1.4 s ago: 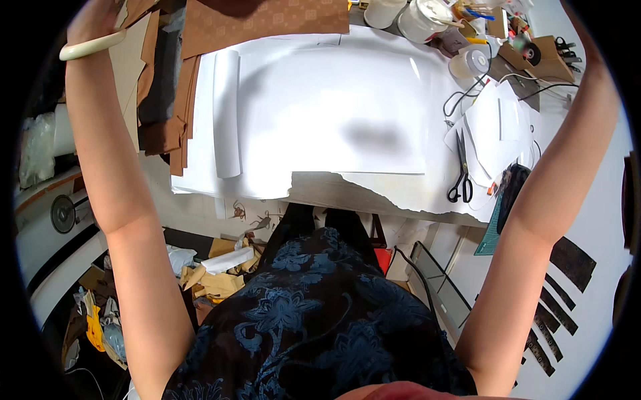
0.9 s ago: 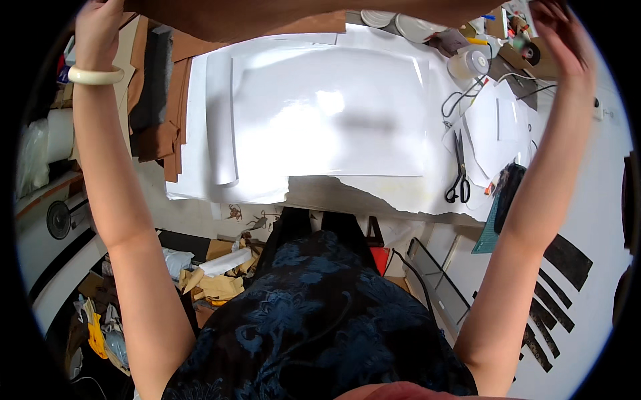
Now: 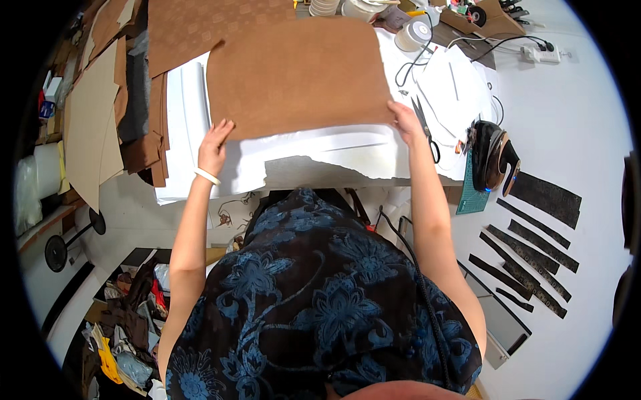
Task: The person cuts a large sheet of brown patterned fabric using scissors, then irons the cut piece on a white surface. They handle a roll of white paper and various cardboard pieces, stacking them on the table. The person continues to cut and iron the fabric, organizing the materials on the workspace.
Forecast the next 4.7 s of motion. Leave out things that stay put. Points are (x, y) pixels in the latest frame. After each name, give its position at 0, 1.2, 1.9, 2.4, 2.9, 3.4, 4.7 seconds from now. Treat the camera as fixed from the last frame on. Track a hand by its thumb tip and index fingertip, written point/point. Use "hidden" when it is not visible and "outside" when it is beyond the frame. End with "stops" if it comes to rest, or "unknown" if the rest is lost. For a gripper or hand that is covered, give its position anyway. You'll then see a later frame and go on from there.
brown patterned fabric piece: (298, 76) (305, 110) (308, 103) (306, 113) stops
left hand: (221, 139)/(233, 124) (274, 98)/(259, 78) (248, 84)/(232, 76) (262, 102)/(246, 83) (236, 73)/(229, 70) (237, 71)/(232, 73) (231, 68)/(227, 70)
right hand: (388, 102)/(384, 104) (355, 77)/(363, 61) (364, 57)/(366, 47) (374, 71)/(377, 61) (371, 67)/(377, 63) (374, 65)/(379, 62) (374, 60)/(380, 62)

